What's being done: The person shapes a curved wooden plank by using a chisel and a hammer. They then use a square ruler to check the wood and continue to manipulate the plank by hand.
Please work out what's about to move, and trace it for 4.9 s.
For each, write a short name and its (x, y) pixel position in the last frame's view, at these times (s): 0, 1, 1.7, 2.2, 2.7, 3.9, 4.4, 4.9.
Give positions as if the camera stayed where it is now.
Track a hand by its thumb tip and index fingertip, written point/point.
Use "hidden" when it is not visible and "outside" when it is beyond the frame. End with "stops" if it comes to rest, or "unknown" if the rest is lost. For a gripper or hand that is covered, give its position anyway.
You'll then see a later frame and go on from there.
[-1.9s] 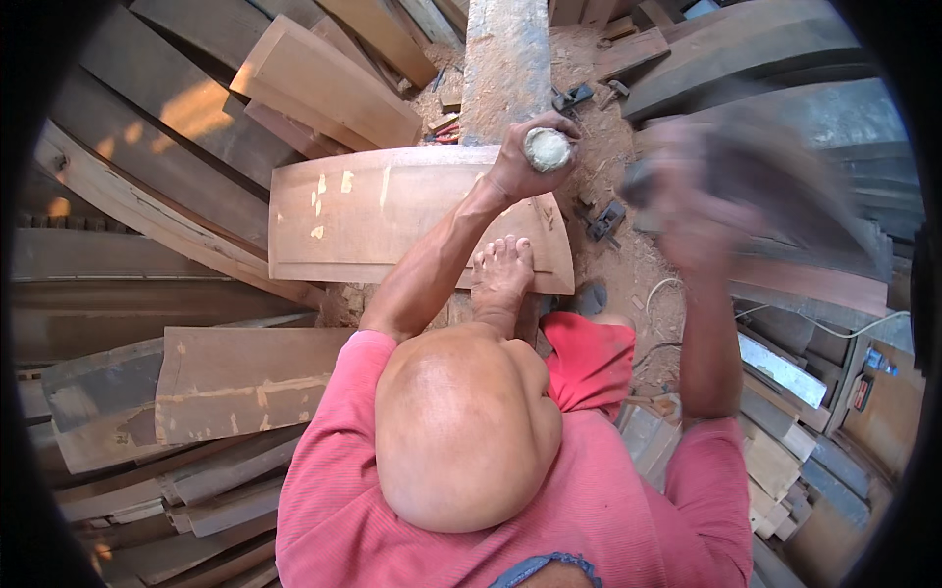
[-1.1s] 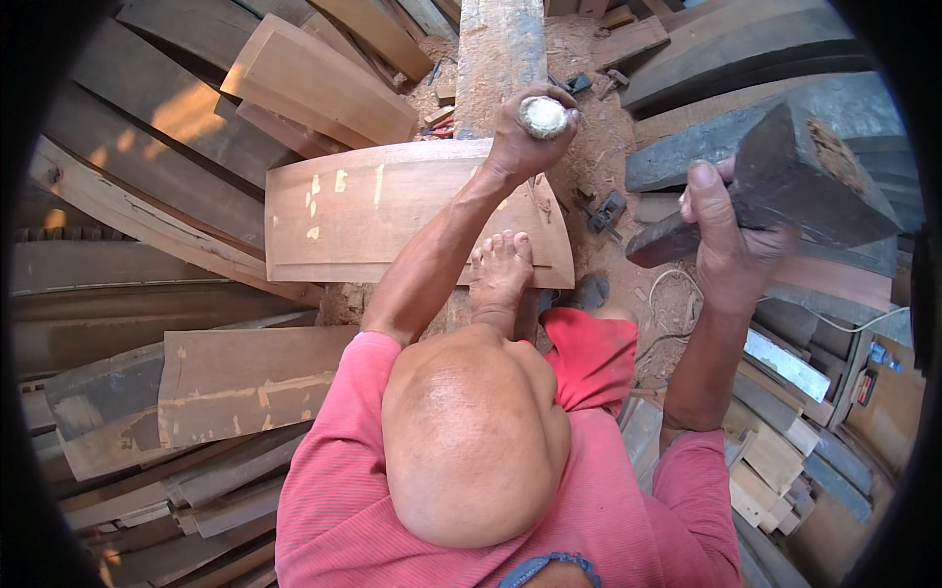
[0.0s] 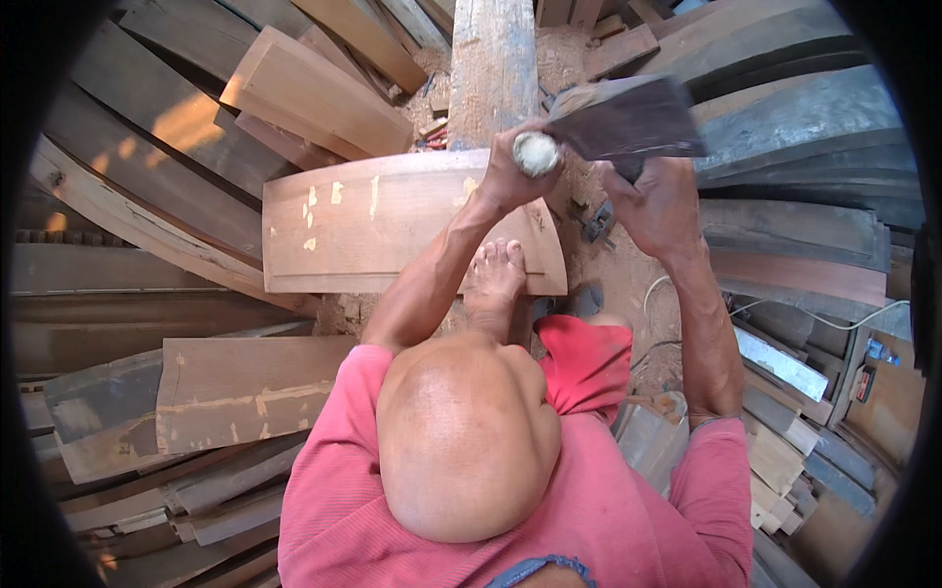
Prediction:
chisel with a frayed handle end: (534, 154) (533, 154) (532, 127) (541, 156) (531, 170) (538, 151) stops
dark wooden mallet: (626, 132) (803, 184) (709, 164) (796, 194) (605, 135) (783, 220) (781, 217) (791, 225)
left hand: (564, 157)/(561, 140) (561, 152)/(560, 141) (560, 123)/(557, 119) (570, 154)/(569, 144) (568, 167)/(563, 147) (576, 150)/(569, 142) stops
right hand: (600, 167)/(614, 163) (693, 150)/(716, 135) (635, 168)/(649, 165) (720, 162)/(740, 162) (586, 180)/(597, 165) (717, 194)/(732, 193) (712, 199)/(730, 189) (729, 197)/(750, 191)

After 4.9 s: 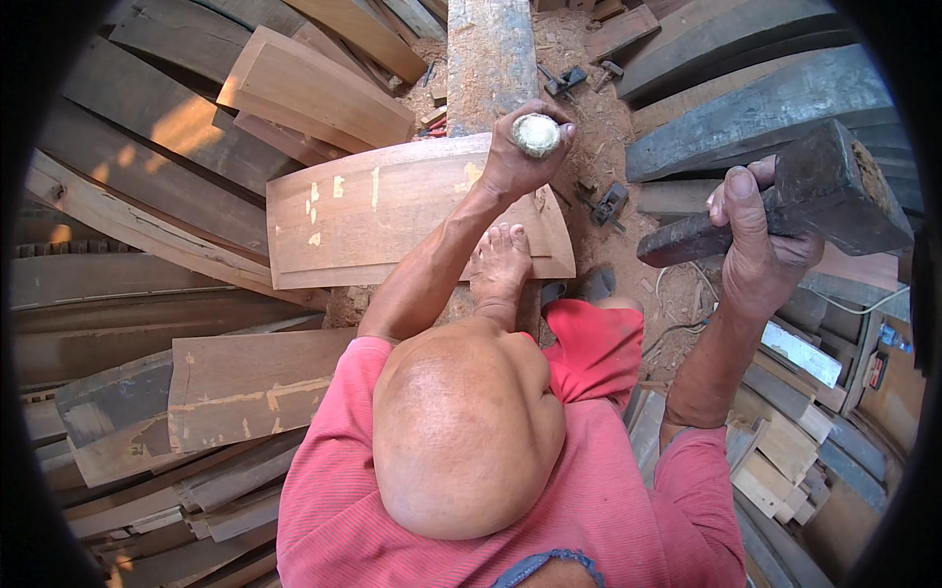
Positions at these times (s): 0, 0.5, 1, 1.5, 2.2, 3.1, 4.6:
chisel with a frayed handle end: (534, 137) (548, 157) (556, 160) (535, 145) (532, 179) (534, 170) (551, 149)
dark wooden mallet: (802, 201) (808, 208) (814, 214) (822, 174) (775, 213) (845, 219) (773, 191)
left hand: (573, 134)/(565, 128) (582, 149)/(576, 143) (587, 156)/(582, 147) (570, 142)/(564, 133) (565, 175)/(563, 162) (564, 166)/(565, 152) (587, 151)/(584, 142)
right hand: (735, 172)/(757, 166) (742, 178)/(763, 169) (749, 180)/(769, 174) (745, 121)/(757, 117) (638, 156)/(646, 142) (768, 160)/(789, 154) (694, 182)/(711, 178)

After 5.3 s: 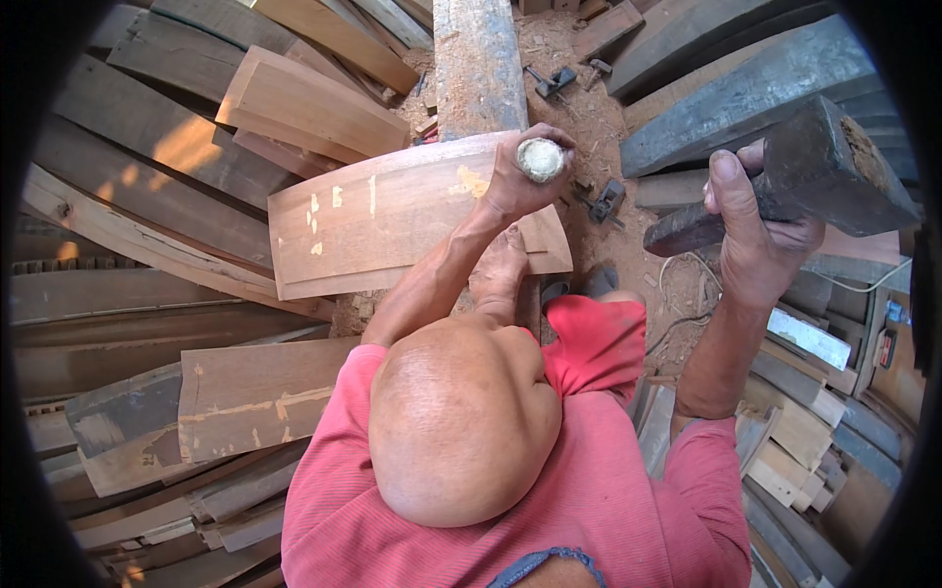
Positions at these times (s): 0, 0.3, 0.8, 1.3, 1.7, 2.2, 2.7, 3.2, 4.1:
chisel with a frayed handle end: (540, 160) (537, 158) (557, 179) (538, 155) (544, 182) (502, 110) (525, 106) (514, 116) (508, 147)
dark wooden mallet: (798, 182) (794, 179) (816, 197) (827, 193) (777, 180) (685, 176) (718, 167) (758, 151) (586, 112)
left hand: (569, 157)/(571, 149) (569, 156)/(569, 148) (583, 174)/(586, 166) (569, 152)/(567, 144) (573, 180)/(574, 167) (543, 97)/(536, 90) (563, 106)/(553, 99) (548, 115)/(541, 110) (540, 146)/(535, 120)
right hand: (720, 157)/(740, 151) (715, 160)/(737, 153) (745, 161)/(767, 155) (761, 145)/(774, 145) (657, 154)/(671, 139) (607, 190)/(619, 193) (653, 169)/(666, 166) (688, 144)/(702, 136) (561, 154)/(565, 136)

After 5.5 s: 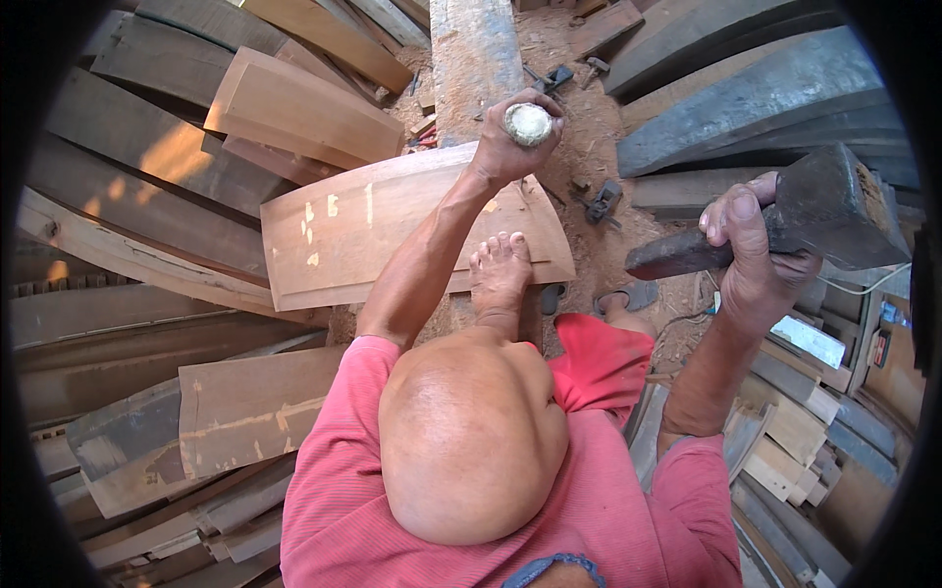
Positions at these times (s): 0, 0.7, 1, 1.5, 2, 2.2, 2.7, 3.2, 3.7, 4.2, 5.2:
chisel with a frayed handle end: (527, 126) (524, 138) (525, 137) (529, 140) (524, 127) (532, 141) (534, 157) (516, 120) (530, 132) (530, 161) (529, 131)
dark wooden mallet: (799, 223) (833, 218) (821, 159) (645, 131) (769, 180) (817, 207) (636, 139) (716, 187) (778, 204) (584, 144) (765, 204)
left hand: (560, 125)/(557, 119) (556, 134)/(551, 127) (555, 135)/(552, 127) (556, 131)/(548, 120) (555, 125)/(552, 117) (559, 135)/(558, 127) (561, 153)/(556, 135) (553, 110)/(546, 109) (562, 125)/(558, 120) (570, 152)/(564, 140) (562, 123)/(558, 122)
right hand: (742, 189)/(750, 190) (792, 180)/(798, 172) unknown

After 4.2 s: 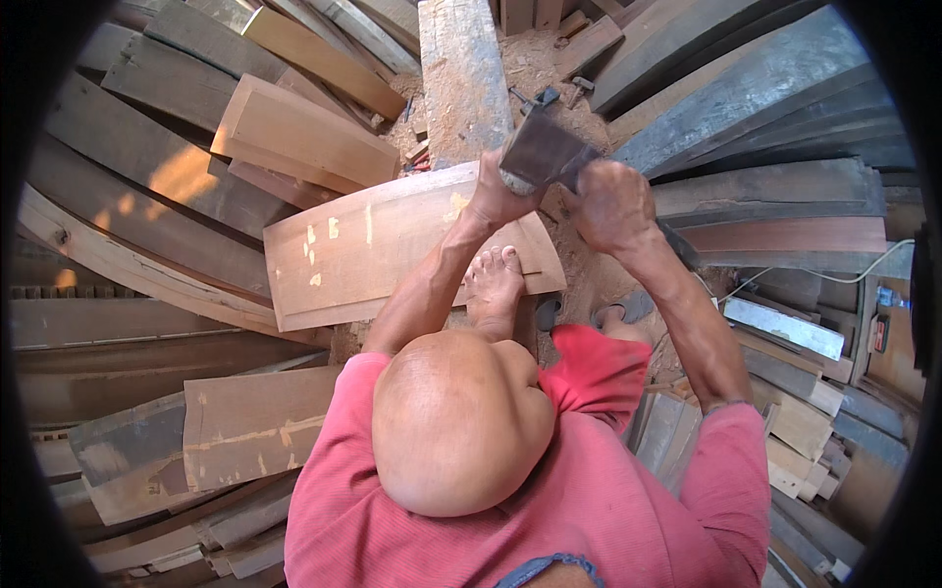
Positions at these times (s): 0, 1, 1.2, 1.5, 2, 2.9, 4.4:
chisel with a frayed handle end: (514, 179) (512, 151) (511, 151) (508, 158) (529, 181) (502, 185) (589, 159)
dark wooden mallet: (559, 159) (728, 194) (746, 191) (757, 196) (781, 195) (568, 157) (697, 152)
left hand: (550, 168)/(545, 158) (542, 142)/(538, 141) (541, 144)/(538, 143) (539, 148)/(534, 146) (556, 171)/(549, 161) (539, 178)/(532, 158) (603, 167)/(597, 153)
right hand: (574, 169)/(586, 146) (647, 200)/(665, 187) (668, 189)/(683, 182) (684, 188)/(700, 179) (706, 171)/(724, 162) (572, 202)/(583, 188) (660, 146)/(663, 156)

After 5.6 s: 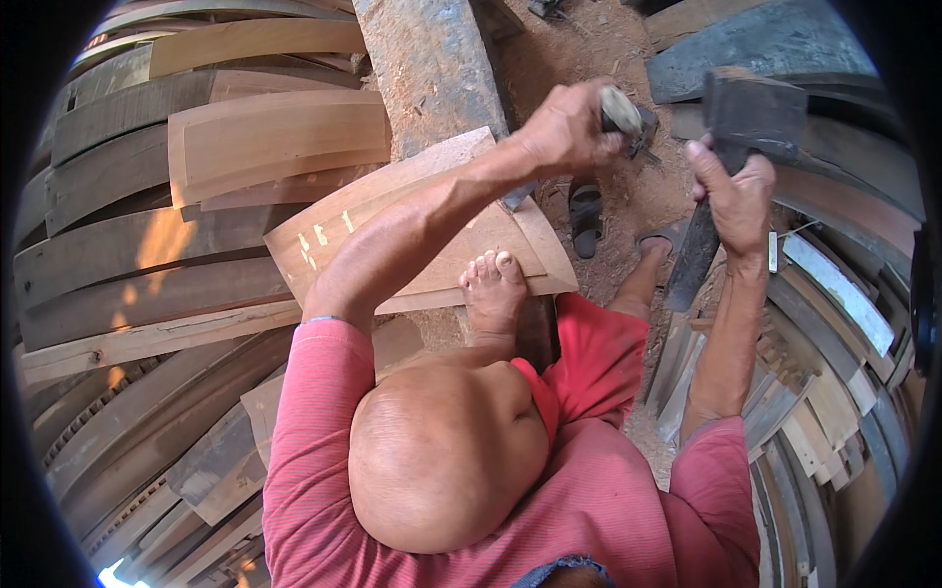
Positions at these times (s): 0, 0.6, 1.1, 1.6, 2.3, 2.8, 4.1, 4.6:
chisel with a frayed handle end: (601, 122) (611, 127) (613, 129) (572, 76) (601, 97) (548, 86) (435, 134) (450, 179)
dark wooden mallet: (739, 144) (708, 139) (712, 146) (736, 149) (705, 124) (680, 137) (732, 529) (671, 337)
left hand: (626, 137)/(623, 113) (630, 144)/(626, 115) (625, 149)/(625, 125) (612, 90)/(594, 72) (616, 114)/(614, 88) (587, 91)/(568, 66) (478, 127)/(461, 119) (491, 175)/(471, 149)
right hand: (690, 147)/(698, 151) (674, 143)/(682, 150) (673, 157)/(676, 153) (689, 144)/(697, 148) (662, 118)/(665, 130) (635, 155)/(646, 168) (694, 458)/(729, 454) (535, 283)/(556, 267)

